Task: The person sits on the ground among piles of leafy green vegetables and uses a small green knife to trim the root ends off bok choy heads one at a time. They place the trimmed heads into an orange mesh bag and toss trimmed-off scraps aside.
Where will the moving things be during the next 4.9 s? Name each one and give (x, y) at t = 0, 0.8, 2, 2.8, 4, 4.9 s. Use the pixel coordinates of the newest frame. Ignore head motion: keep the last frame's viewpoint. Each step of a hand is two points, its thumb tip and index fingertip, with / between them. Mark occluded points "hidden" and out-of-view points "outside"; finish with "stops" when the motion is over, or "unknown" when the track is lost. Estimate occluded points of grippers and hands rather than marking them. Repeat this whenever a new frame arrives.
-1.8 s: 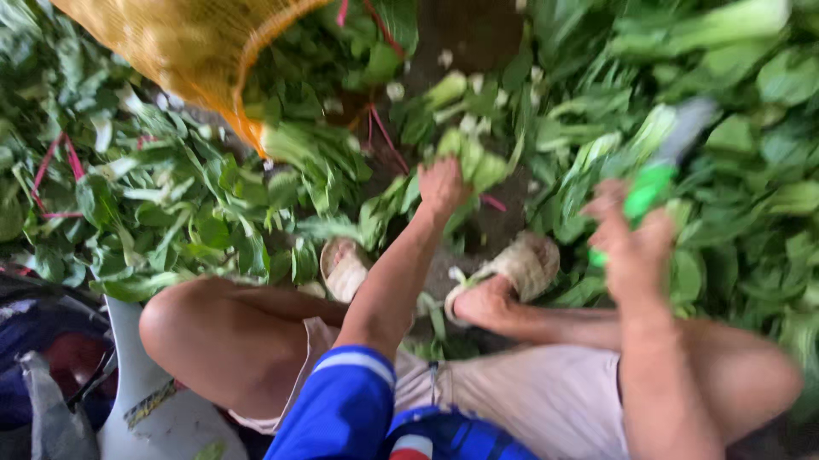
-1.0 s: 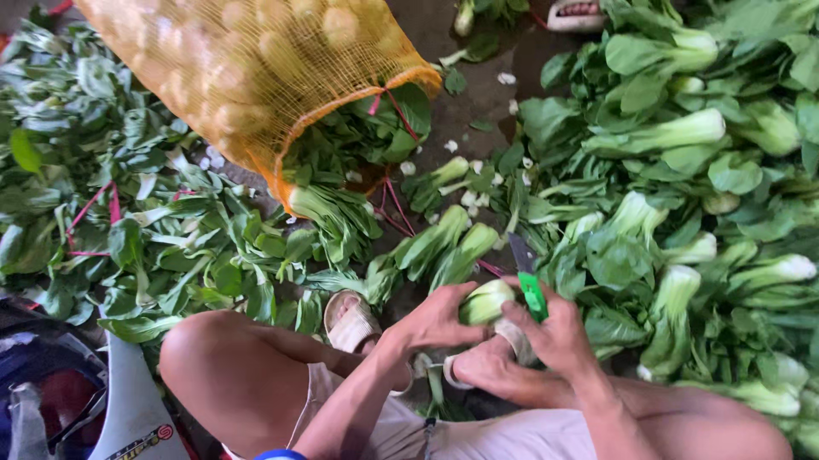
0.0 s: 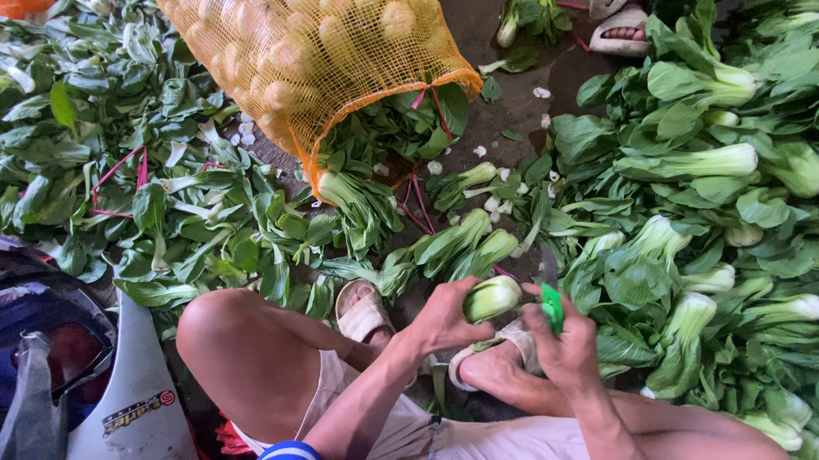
green utility knife: (550, 294) (542, 290) (614, 290) (774, 397) (488, 324) (605, 294)
bok choy head: (484, 256) (484, 256) (505, 277) hidden hidden hidden
bok choy head: (453, 240) (453, 240) (453, 240) (469, 241) (464, 309) hidden
left hand: (487, 328)/(487, 292) (478, 341)/(481, 303) (488, 291)/(494, 266) (481, 251)/(471, 224) (459, 344)/(452, 296) (369, 192)/(357, 203)
right hand: (528, 308)/(531, 289) (543, 310)/(557, 299) (576, 309)/(583, 293) (751, 337)/(766, 340) (509, 334)/(517, 317) (597, 240)/(604, 242)

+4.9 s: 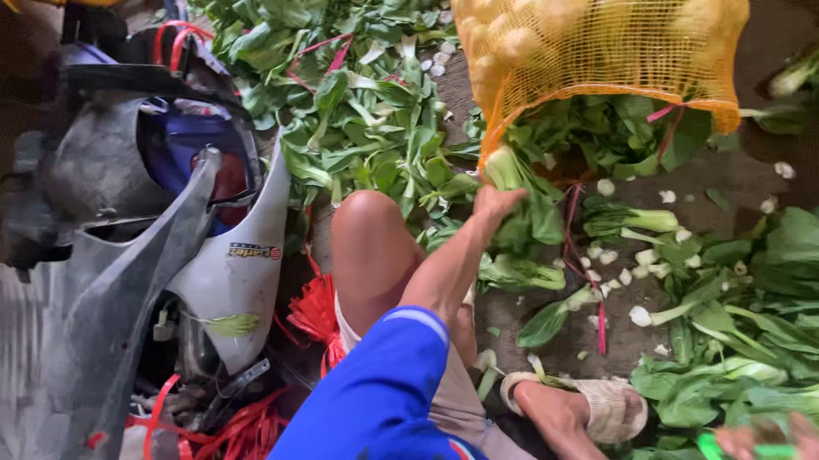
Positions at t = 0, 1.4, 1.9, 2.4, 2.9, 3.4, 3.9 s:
green utility knife: (742, 450) outside (679, 418) (627, 424) (639, 425) (687, 436) outside
bok choy head: (518, 192) (590, 350) (631, 385) (617, 391) (614, 394) (600, 382) hidden
bok choy head: (522, 272) (522, 272) (522, 272) (522, 272) (522, 272) (522, 272) (545, 294)
left hand: (528, 188)/(506, 191) (583, 322)/(548, 311) (610, 405)/(647, 362) (588, 400)/(621, 367) (594, 406)/(624, 376) (580, 391)/(612, 365) (558, 307)/(565, 275)
right hand: (776, 389)/(780, 395) outside (622, 420)/(680, 403) (648, 453)/(675, 440) (642, 449)/(665, 440) (670, 433)/(688, 443) outside

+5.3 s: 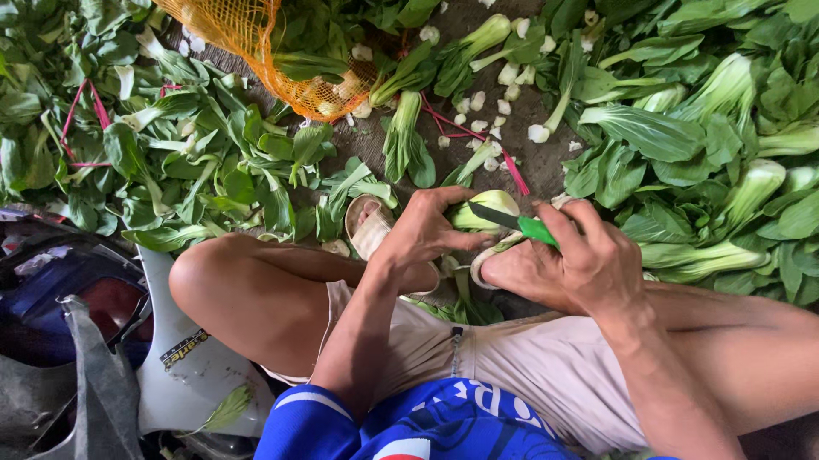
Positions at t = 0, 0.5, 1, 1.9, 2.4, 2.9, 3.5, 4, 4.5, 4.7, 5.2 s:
green utility knife: (518, 224) (557, 209) (755, 196) (537, 194) (574, 164) (576, 130) (573, 146) (562, 216) (540, 209) (530, 212) (536, 208)
bok choy head: (484, 211) (508, 221) hidden hidden hidden hidden hidden hidden hidden hidden hidden
small bok choy head: (406, 138) (406, 138) (409, 115) (485, 187) (430, 121) (441, 101) (471, 189) (469, 229) (454, 230) (453, 227) (433, 211)
slender bok choy head: (404, 74) (404, 74) (404, 74) (404, 74) (404, 74) (486, 77) (514, 169) (503, 200) (485, 202) (484, 198) (466, 191)
left hand: (484, 241)/(480, 203) (506, 246)/(506, 208) (424, 130)/(390, 104) (494, 206)/(483, 186) (443, 139)/(431, 117) (457, 116)/(440, 96) (492, 190)/(470, 150) (487, 241)/(488, 199) (466, 237)/(467, 197) (457, 235)/(465, 194) (469, 227)/(459, 198)
right hand: (535, 241)/(543, 210) (511, 250)/(534, 217) (743, 140)/(732, 139) (548, 206)/(558, 191) (562, 177)/(580, 180) (542, 162)/(552, 148) (525, 171)/(531, 141) (533, 221)/(539, 187) (533, 217)/(537, 192) (528, 219)/(531, 198) (502, 245)/(512, 218)

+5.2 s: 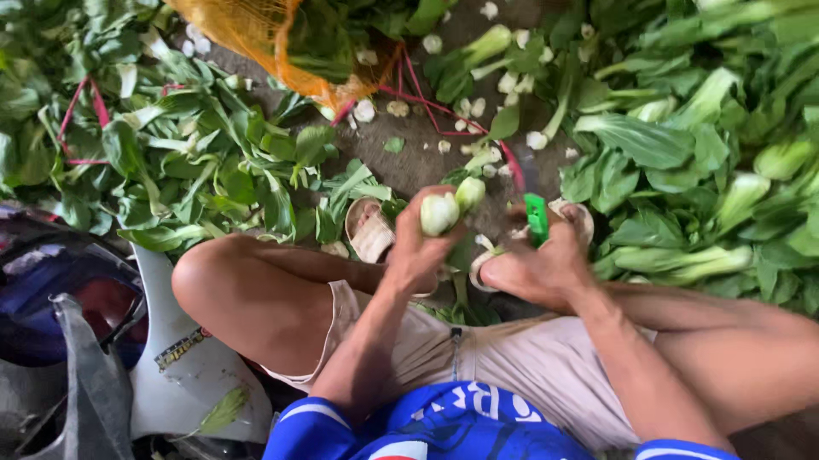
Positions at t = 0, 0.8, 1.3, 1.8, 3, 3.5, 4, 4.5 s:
green utility knife: (535, 211) (617, 59) (500, 60) (504, 206) (707, 137) (604, 156) (575, 146) (529, 126)
bok choy head: (473, 55) (473, 55) (459, 72) (469, 199) hidden hidden hidden hidden
large bok choy head: hidden hidden hidden hidden hidden hidden (484, 40) (480, 140)
left hand: (472, 228)/(462, 201) (430, 208)/(446, 192) (302, 180)/(306, 178) (483, 229)/(479, 198) outside outside (428, 109)/(442, 93) (401, 183)/(439, 138)
right hand: (502, 247)/(511, 221) (569, 82)/(573, 64) (482, 90)/(496, 48) (507, 230)/(516, 188) (653, 167)/(660, 144) (569, 184)/(566, 168) (529, 183)/(554, 146) (471, 170)/(501, 119)

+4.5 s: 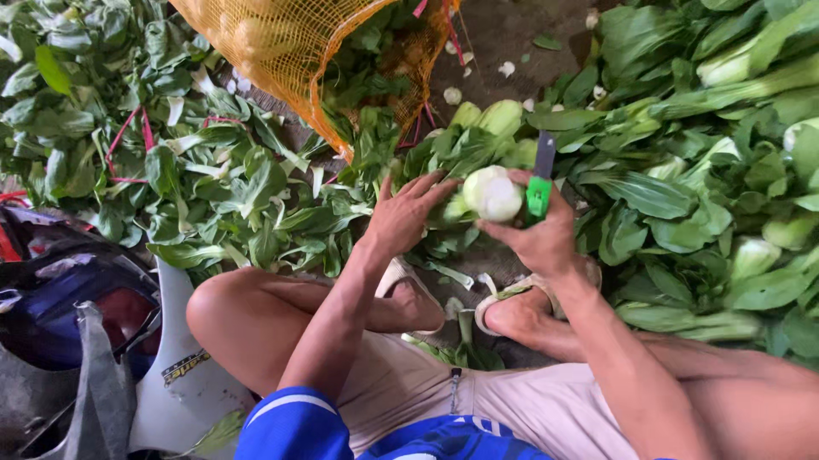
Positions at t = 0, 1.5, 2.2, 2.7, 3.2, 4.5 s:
green utility knife: (540, 185) (567, 280) (682, 248) (526, 276) (524, 310) (722, 279)
large bok choy head: (493, 194) (500, 297) hidden hidden hidden hidden
bok choy head: hidden (393, 206) (396, 187) (471, 265) (464, 285) hidden
left hand: (416, 225)/(455, 187) (480, 347)/(489, 317) (417, 191)/(387, 185) (469, 289)/(454, 225) (454, 306)/(470, 250) (477, 153)/(430, 145)
right hand: (483, 221)/(514, 177) (526, 313)/(546, 279) (632, 258)/(627, 246) (484, 305)/(497, 278) (511, 323)/(550, 309) (691, 279)/(670, 267)

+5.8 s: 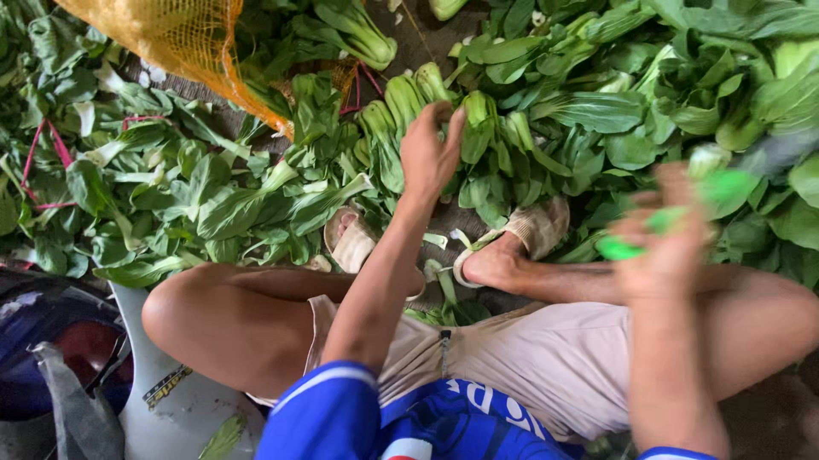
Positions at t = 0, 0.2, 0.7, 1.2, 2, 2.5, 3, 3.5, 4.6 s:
green utility knife: (717, 194) (617, 176) (543, 148) (519, 236) (542, 223) (621, 202) (681, 184) (679, 185) (541, 217)
bok choy head: (479, 128) (481, 133) (505, 183) (468, 222) (487, 251) hidden hidden hidden hidden
small bok choy head: hidden hidden (514, 144) (514, 144) (514, 144) (518, 143) (626, 226) hidden hidden
small bok choy head: hidden hidden (484, 159) (484, 159) (484, 159) (484, 159) (484, 159) (484, 160) (487, 230)
left hand: (466, 120)/(442, 112) (484, 148)/(464, 138) (504, 259)/(494, 207) (471, 258)/(459, 201) (431, 239)/(429, 219) (532, 160)/(497, 152) (535, 210)/(536, 176) (487, 181)/(473, 161) (491, 255)/(484, 213)
right hand: (690, 194)/(668, 183) (574, 197)/(569, 186) (499, 200)/(520, 163) (520, 248)/(532, 221) (512, 260)/(530, 222) (576, 221)/(583, 202) (640, 197)/(683, 167) (632, 195)/(643, 182) (489, 266)/(519, 226)

